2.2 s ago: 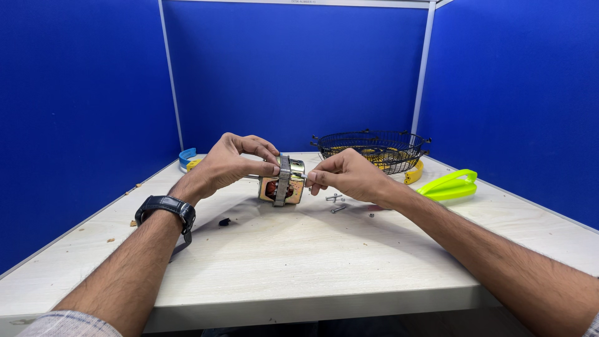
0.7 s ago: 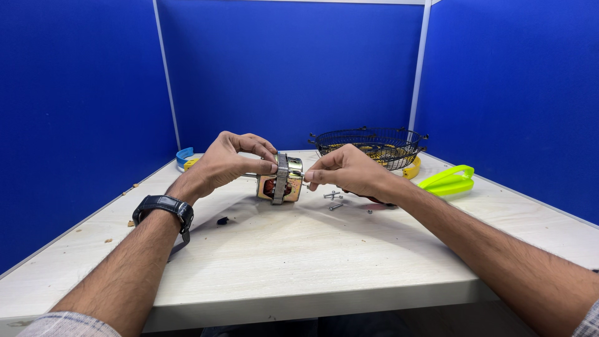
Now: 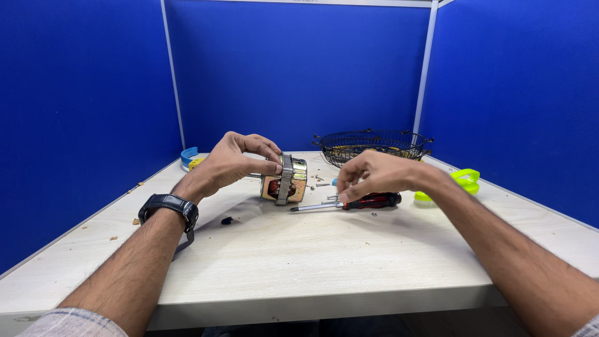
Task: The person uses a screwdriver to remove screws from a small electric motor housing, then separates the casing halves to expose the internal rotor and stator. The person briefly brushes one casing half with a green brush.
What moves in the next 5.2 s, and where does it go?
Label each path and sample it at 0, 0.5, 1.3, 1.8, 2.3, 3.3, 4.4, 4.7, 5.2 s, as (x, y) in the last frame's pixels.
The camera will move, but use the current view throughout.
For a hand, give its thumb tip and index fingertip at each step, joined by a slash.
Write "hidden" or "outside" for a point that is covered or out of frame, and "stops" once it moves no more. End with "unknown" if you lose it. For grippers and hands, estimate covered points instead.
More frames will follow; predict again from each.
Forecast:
red and black screwdriver: (367, 200) (375, 192) (379, 185) (376, 188) (375, 190) (375, 189) (363, 180) (370, 184) (380, 195)
right hand: (345, 204)/(343, 195) (358, 191)/(349, 186) (363, 183)/(354, 183) (359, 186)/(351, 184) (359, 189)/(350, 184) (357, 191)/(354, 191) (350, 192)/(349, 181) (346, 180)/(343, 183) (351, 198)/(354, 188)

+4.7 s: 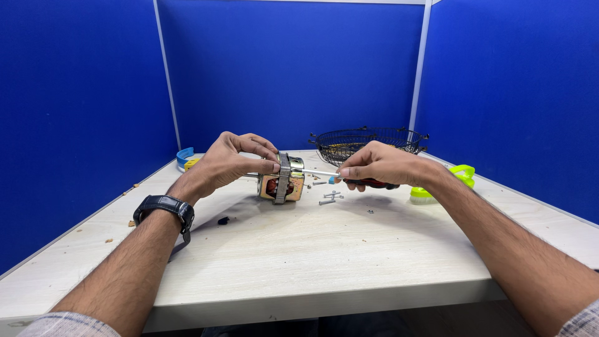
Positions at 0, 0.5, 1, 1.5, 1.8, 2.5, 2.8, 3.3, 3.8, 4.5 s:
red and black screwdriver: (367, 182) (377, 192) (395, 196) stops
long silver screw: hidden hidden (327, 220) (365, 219) (365, 219) (365, 219) (365, 219) hidden hidden hidden
right hand: (343, 178)/(340, 181) (348, 196)/(351, 185) (324, 170)/(323, 166) (304, 176)/(299, 166) (300, 179)/(297, 172) (296, 172)/(300, 166) (299, 172)/(300, 169) (297, 180)/(297, 171) stops

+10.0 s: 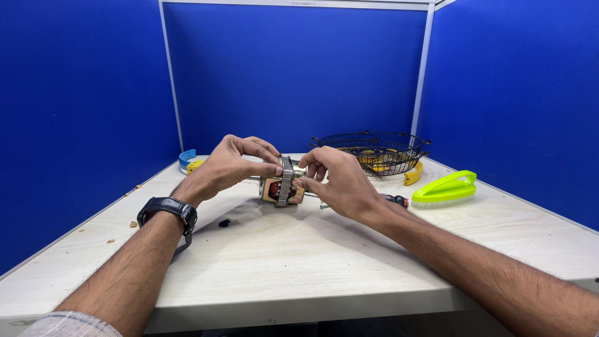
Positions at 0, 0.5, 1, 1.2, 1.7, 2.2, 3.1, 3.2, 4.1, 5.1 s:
long silver screw: hidden hidden (298, 173) (297, 169) (294, 158) (295, 161) (297, 171) (298, 172) (373, 217) (373, 217)
left hand: (278, 173)/(275, 169) (278, 178)/(276, 169) (280, 177)/(276, 170) (279, 176)/(276, 168) (282, 166)/(279, 163) (290, 173)/(290, 166) (295, 176)/(279, 156) (297, 178)/(280, 156) (265, 133)/(261, 154) (273, 173)/(266, 158)
right hand: (299, 183)/(305, 173) (300, 183)/(305, 177) (304, 177)/(306, 176) (310, 168)/(311, 170) (308, 162)/(302, 163) (300, 162)/(295, 167) (303, 172)/(300, 175) (303, 173)/(301, 175) (332, 176)/(328, 176) (308, 190)/(301, 176)

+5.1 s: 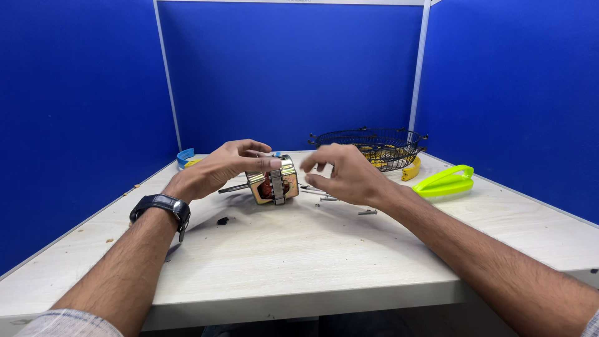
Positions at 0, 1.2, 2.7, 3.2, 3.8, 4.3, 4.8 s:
brass front motor casing half: (258, 185) (256, 178) (245, 173) (212, 180) stops
brass rear motor casing half: (290, 179) (302, 171) (328, 163) (334, 159) (323, 162) (361, 150) (360, 142)
stator with red windings: (276, 183) (283, 176) (305, 167) (310, 158) (297, 163) (275, 152) (275, 169)
rotor with steel shaft: hidden hidden (282, 172) (285, 162) (318, 155) (345, 149) (349, 139)
left hand: (273, 167)/(266, 153) (257, 200)/(264, 161) (248, 192)/(252, 149) (274, 180)/(257, 135) (304, 190)/(294, 162) (281, 180)/(272, 145) (277, 194)/(269, 166)
right hand: (308, 184)/(301, 170) (293, 201)/(293, 155) (315, 159)/(317, 150) (324, 143)/(326, 151) (307, 153)/(308, 151) (349, 130)/(351, 135) (362, 118)/(352, 120)

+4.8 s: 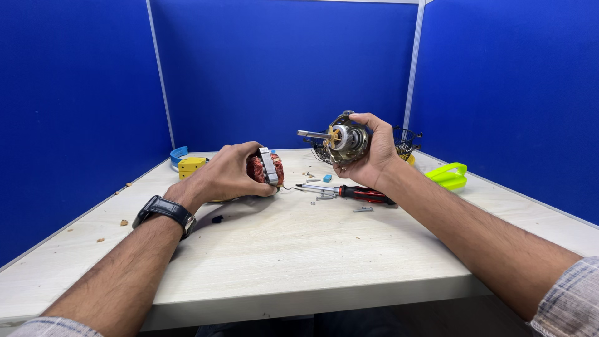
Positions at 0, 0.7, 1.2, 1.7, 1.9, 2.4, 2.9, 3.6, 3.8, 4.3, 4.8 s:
brass rear motor casing half: (351, 140) (330, 145) (322, 153) (316, 157) (316, 155) (335, 142) (332, 148) (327, 173) (327, 177) (324, 187) (324, 187)
stator with red windings: (266, 168) (266, 170) (288, 180) stops
rotor with steel shaft: (341, 138) (319, 153) (312, 158) (306, 161) (305, 158) (304, 177) (292, 172) (293, 190) (290, 191) (291, 191) (287, 174)
left hand: (270, 192)/(261, 165) (271, 196)/(260, 144) (301, 182)/(291, 152) (298, 176)/(292, 162) (300, 176)/(295, 164) (291, 187)/(293, 171) (281, 181)/(277, 167) (270, 196)/(277, 181) (271, 199)/(276, 180) (276, 206)/(276, 183) (273, 182)/(271, 169)
right hand: (353, 117)/(343, 119) (334, 137)/(312, 129) (319, 140)/(318, 143) (316, 141)/(311, 145) (315, 139)/(312, 142) (335, 124)/(325, 128) (333, 128)/(315, 138) (332, 152)/(329, 163) (329, 159)/(328, 165) (317, 159)/(313, 156) (300, 197)/(295, 165)

